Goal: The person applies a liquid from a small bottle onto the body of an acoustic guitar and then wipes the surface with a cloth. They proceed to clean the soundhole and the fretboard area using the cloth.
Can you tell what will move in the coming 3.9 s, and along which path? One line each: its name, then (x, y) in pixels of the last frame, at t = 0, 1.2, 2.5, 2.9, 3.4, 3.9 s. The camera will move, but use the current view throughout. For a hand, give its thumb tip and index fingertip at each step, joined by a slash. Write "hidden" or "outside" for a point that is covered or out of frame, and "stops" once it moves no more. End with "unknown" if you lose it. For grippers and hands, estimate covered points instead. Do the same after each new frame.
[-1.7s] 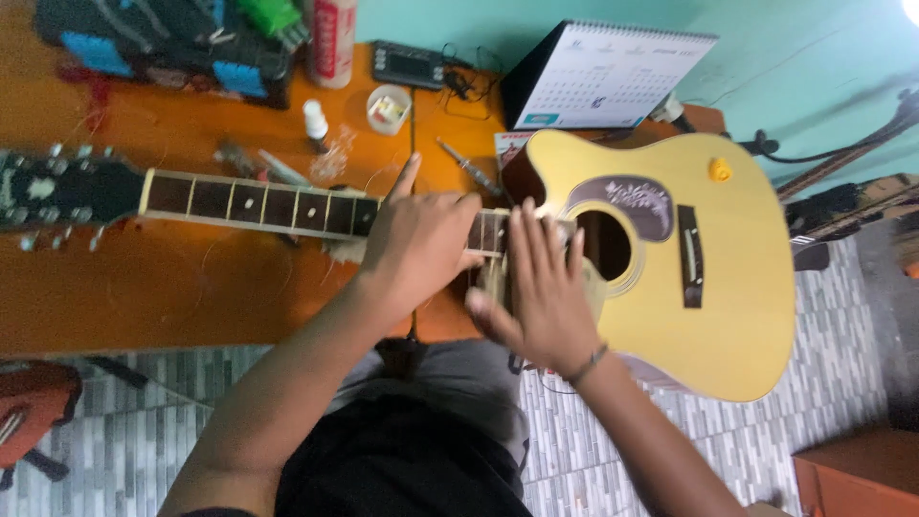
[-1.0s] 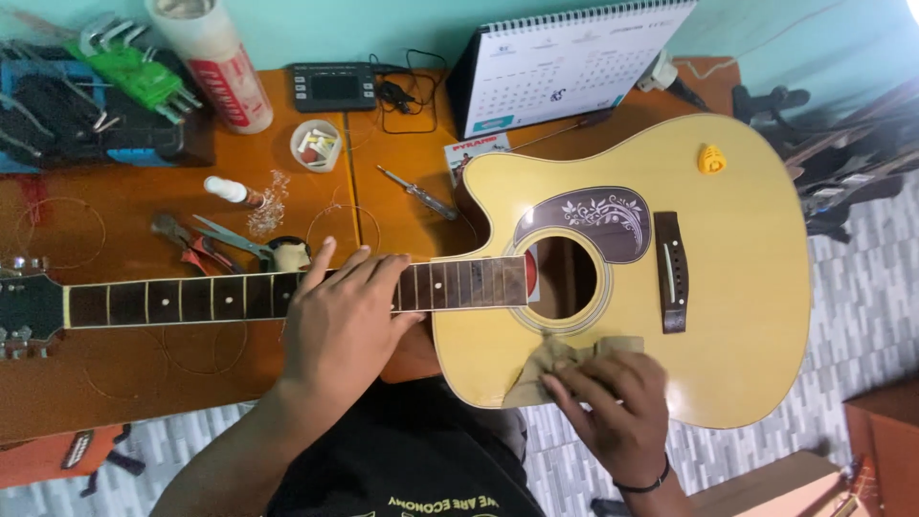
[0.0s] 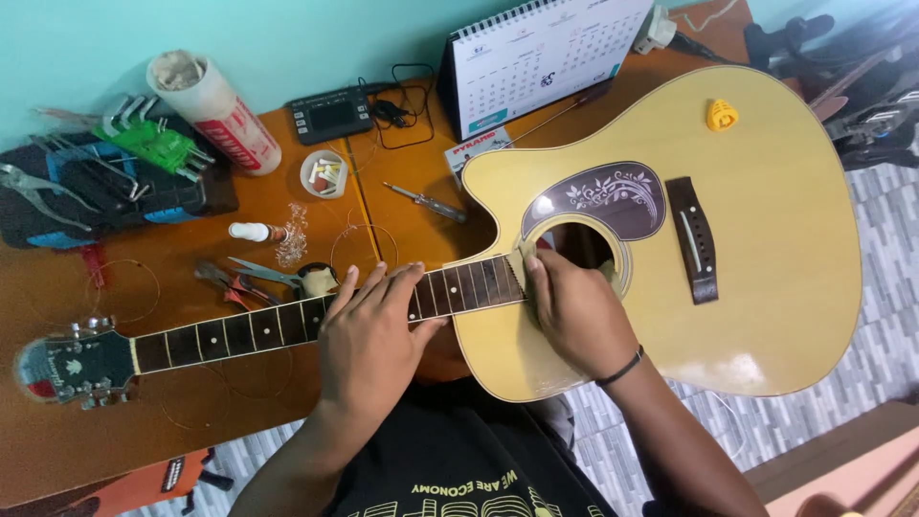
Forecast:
beige cleaning cloth: (543, 270) (483, 277) (488, 207) (482, 208) (526, 201) (617, 157)
right hand: (533, 264)/(529, 274) (478, 314)/(455, 275) (480, 289)/(462, 224) (474, 270)/(457, 211) (503, 261)/(506, 184) (563, 198)/(592, 131)

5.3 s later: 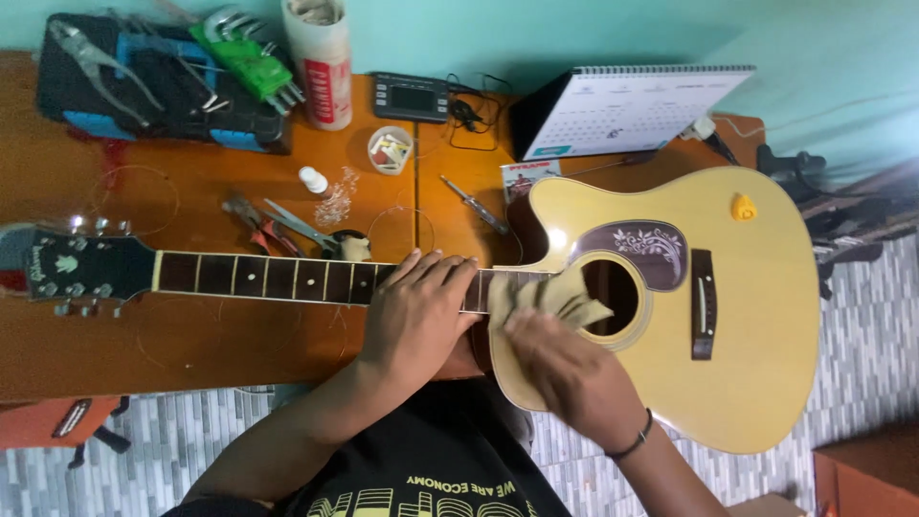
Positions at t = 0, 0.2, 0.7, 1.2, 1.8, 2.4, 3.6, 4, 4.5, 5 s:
beige cleaning cloth: (546, 300) (535, 305) (543, 305) (529, 275) (519, 286) (518, 279) (498, 275) (521, 280) (523, 348) (553, 351)
left hand: (476, 324)/(472, 266) (464, 316)/(473, 264) (471, 319)/(470, 267) (467, 324)/(454, 272) (469, 319)/(455, 272) (471, 323)/(460, 242) (470, 316)/(460, 268) stops
right hand: (523, 357)/(505, 334) (509, 347)/(497, 309) (482, 389)/(489, 321) (510, 315)/(508, 292) (468, 362)/(468, 291) (471, 361)/(482, 274) (452, 373)/(478, 286) (450, 391)/(496, 297) (452, 426)/(514, 341) (479, 419)/(525, 340)

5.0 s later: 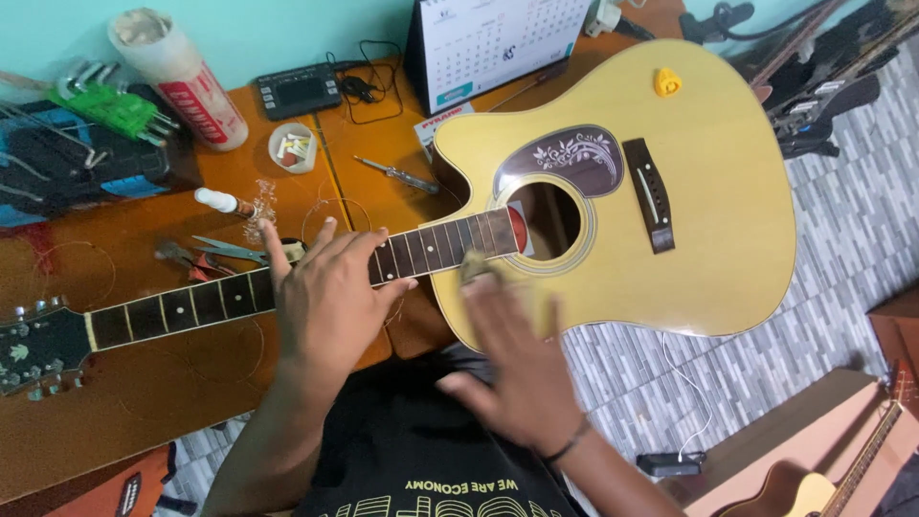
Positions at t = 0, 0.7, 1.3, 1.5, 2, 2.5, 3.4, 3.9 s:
beige cleaning cloth: (497, 290) (661, 280) (610, 288) (585, 240) (584, 242) (519, 177) (477, 169) (484, 187)
left hand: (413, 285)/(384, 236) (432, 288)/(388, 209) (527, 329)/(551, 223) (540, 365)/(547, 230) (535, 368)/(534, 215) (535, 364)/(511, 221) (545, 357)/(511, 238) (549, 354)/(493, 230)
right hand: (442, 380)/(466, 289) (566, 327)/(627, 265) (541, 341)/(579, 263) (547, 304)/(567, 236) (545, 321)/(570, 246) (514, 235)/(516, 171) (514, 230)/(486, 178) (532, 215)/(502, 195)

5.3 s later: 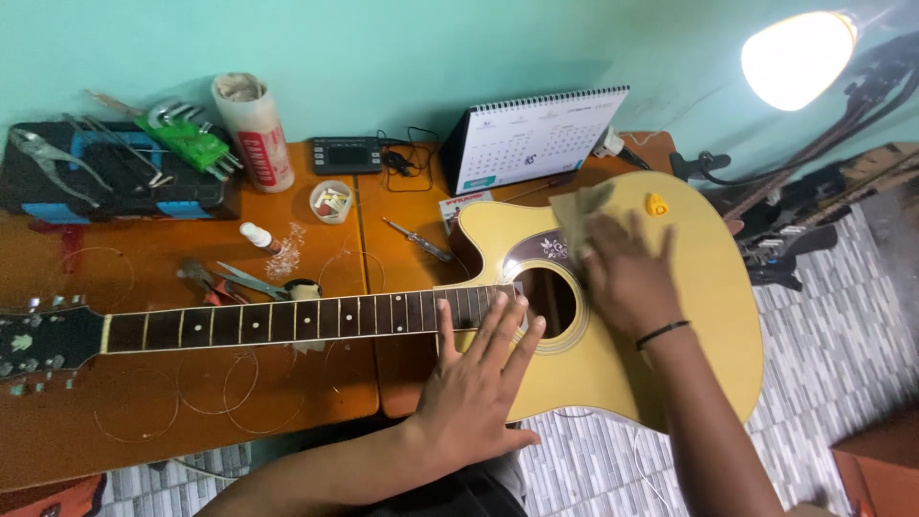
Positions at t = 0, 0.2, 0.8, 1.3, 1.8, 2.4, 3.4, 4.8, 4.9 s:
beige cleaning cloth: (589, 218) (518, 242) (584, 337) (596, 367) (612, 345) (619, 359) (611, 335) (611, 343) (610, 328)
left hand: (542, 445)/(540, 318) (545, 440)/(551, 343) (578, 411)/(579, 344) (592, 366)/(599, 339) (626, 356)/(586, 359) (610, 332)/(609, 328) (568, 449)/(554, 319) (559, 416)/(550, 325) (560, 419)/(551, 324)
right hand: (586, 253)/(585, 226) (543, 274)/(523, 237) (585, 360)/(585, 342) (599, 348)/(613, 334) (591, 362)/(618, 353) (654, 344)/(645, 316) (573, 358)/(595, 302) (591, 378)/(632, 314) (593, 357)/(631, 294)

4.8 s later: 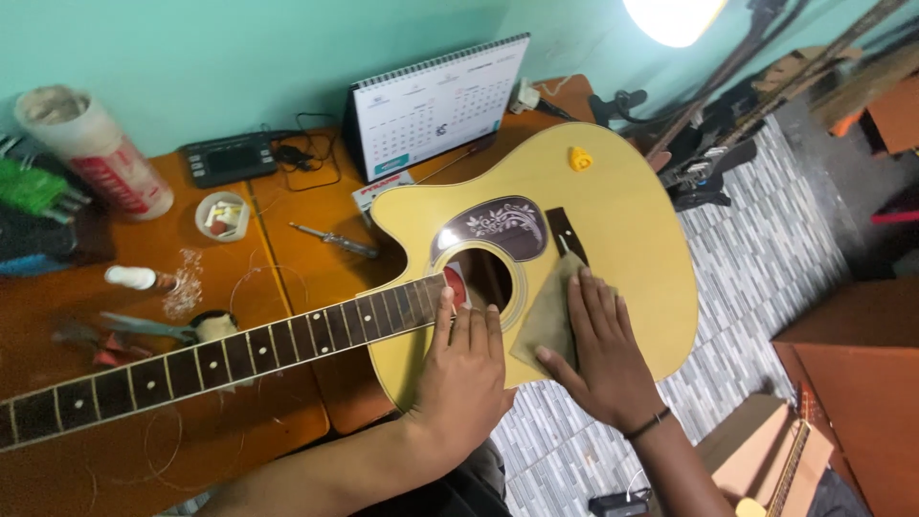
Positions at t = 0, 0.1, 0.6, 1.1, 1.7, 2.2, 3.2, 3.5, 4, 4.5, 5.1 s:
beige cleaning cloth: (554, 313) (551, 297) (546, 270) (552, 272) (623, 308) (614, 315) (630, 357) (670, 358) (622, 358) (653, 369) (654, 382)
left hand: (517, 394)/(492, 306) (518, 396)/(493, 305) (518, 392)/(494, 306) (519, 393)/(495, 308) (516, 391)/(496, 308) (516, 392)/(494, 308) (519, 397)/(495, 317) stops
right hand: (540, 352)/(571, 279) (539, 330)/(567, 258) (524, 300)/(554, 230) (533, 296)/(559, 230) (596, 340)/(634, 293) (593, 345)/(630, 296) (572, 395)/(633, 347) (635, 383)/(683, 343) (568, 420)/(609, 347) (630, 401)/(659, 360) (665, 406)/(658, 374)

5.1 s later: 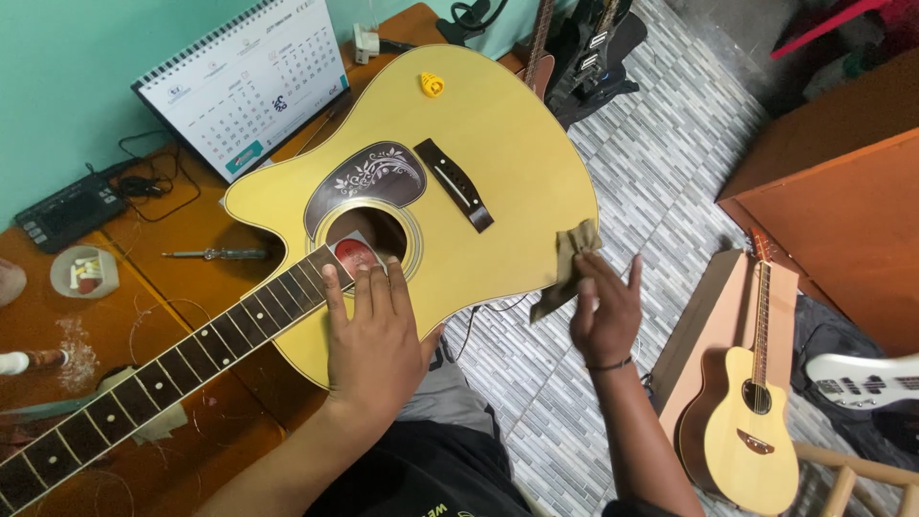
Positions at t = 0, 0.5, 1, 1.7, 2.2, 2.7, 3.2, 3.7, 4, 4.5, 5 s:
beige cleaning cloth: (569, 267) (460, 288) (410, 302) (383, 310) (511, 180) (483, 69) (450, 80) (381, 51) (358, 82) (353, 131) (346, 137)
left hand: (442, 331)/(392, 268) (441, 330)/(388, 265) (228, 308)/(229, 281) (343, 340)/(338, 304) (420, 309)/(407, 244) (446, 315)/(414, 239) (446, 315)/(418, 240) (445, 311)/(424, 242) (432, 308)/(427, 243) (429, 309)/(426, 241) (434, 304)/(437, 243)
right hand: (582, 284)/(572, 259) (455, 358)/(443, 306) (414, 381)/(396, 318) (366, 384)/(345, 312) (487, 224)/(505, 162) (459, 104)/(485, 60) (416, 112)/(424, 59) (366, 56)/(357, 48) (359, 117)/(329, 85) (371, 183)/(349, 146) (354, 201)/(327, 148)

